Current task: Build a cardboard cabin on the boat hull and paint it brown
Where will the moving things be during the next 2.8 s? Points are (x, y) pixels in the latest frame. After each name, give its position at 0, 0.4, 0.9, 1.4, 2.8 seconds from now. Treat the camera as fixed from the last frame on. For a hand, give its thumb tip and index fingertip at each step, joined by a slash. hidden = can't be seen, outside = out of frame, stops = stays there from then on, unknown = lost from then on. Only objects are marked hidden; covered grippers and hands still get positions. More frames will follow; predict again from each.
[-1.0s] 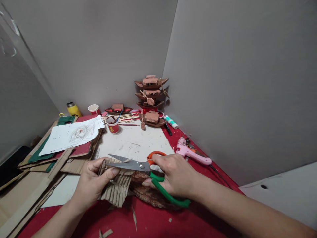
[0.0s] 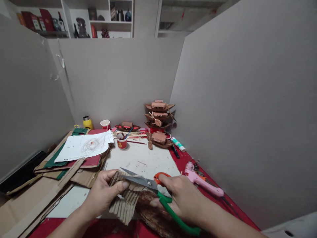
scissors with orange and green handles: (156, 187) (155, 190) (149, 167) stops
curved cardboard cabin piece: (126, 198) (129, 205) (120, 190) (122, 180) (126, 168)
left hand: (130, 183)/(127, 188) (131, 189)/(132, 186) (121, 173)/(123, 171) (123, 172)/(122, 163) (122, 174)/(125, 172)
right hand: (150, 200)/(160, 191) (150, 200)/(161, 200) (158, 172)/(159, 170) (148, 162)/(148, 164) (146, 184)/(144, 185)

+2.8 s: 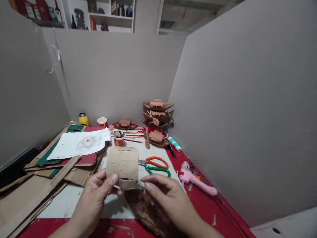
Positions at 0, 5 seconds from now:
curved cardboard cabin piece: (122, 167) (99, 171)
left hand: (119, 173)/(122, 171) (92, 172)/(104, 176)

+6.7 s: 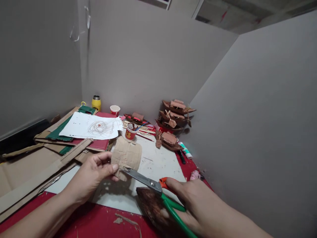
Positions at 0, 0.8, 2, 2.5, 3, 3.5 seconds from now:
scissors with orange and green handles: (158, 188) (159, 190) (172, 203) (167, 201) (167, 205) (169, 204)
curved cardboard cabin piece: (126, 157) (127, 159) (132, 171) (130, 167) stops
left hand: (124, 165)/(125, 162) (126, 168)/(124, 164) (136, 189)/(135, 176) (135, 185)/(131, 169) (134, 183)/(132, 164) (134, 179)/(132, 167)
right hand: (162, 204)/(172, 201) (162, 208)/(172, 203) (177, 228)/(192, 224) (174, 223)/(185, 222) (174, 220)/(184, 224) (174, 220)/(181, 219)

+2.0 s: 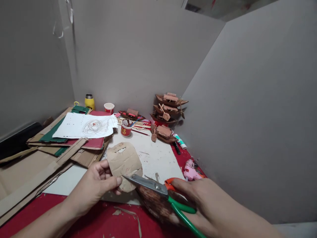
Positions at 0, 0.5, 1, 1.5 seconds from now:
left hand: (129, 182)/(129, 170) (128, 178)/(125, 164) (127, 176)/(126, 160) (128, 173)/(126, 161)
right hand: (169, 212)/(183, 207) (167, 208)/(177, 206) (168, 206)/(177, 209) (168, 206)/(174, 204)

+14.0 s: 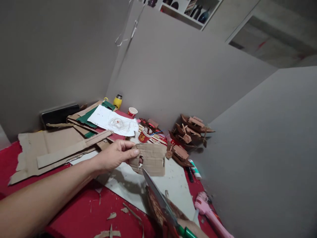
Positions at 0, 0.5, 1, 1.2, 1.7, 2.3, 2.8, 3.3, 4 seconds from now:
scissors with orange and green handles: hidden hidden (231, 192) (241, 201) (204, 184) (245, 196) stops
curved cardboard cabin piece: (150, 159) (141, 144) (139, 145) (143, 146) (188, 170) (193, 183) (193, 205) (188, 213) (181, 211)
left hand: (144, 153)/(142, 159) (139, 152)/(138, 142) (141, 148)/(138, 142) (145, 157)/(142, 152) (194, 189)/(180, 184) (194, 197)/(186, 197) (196, 213)/(186, 205) (185, 215)/(181, 215) (169, 210)/(171, 213)

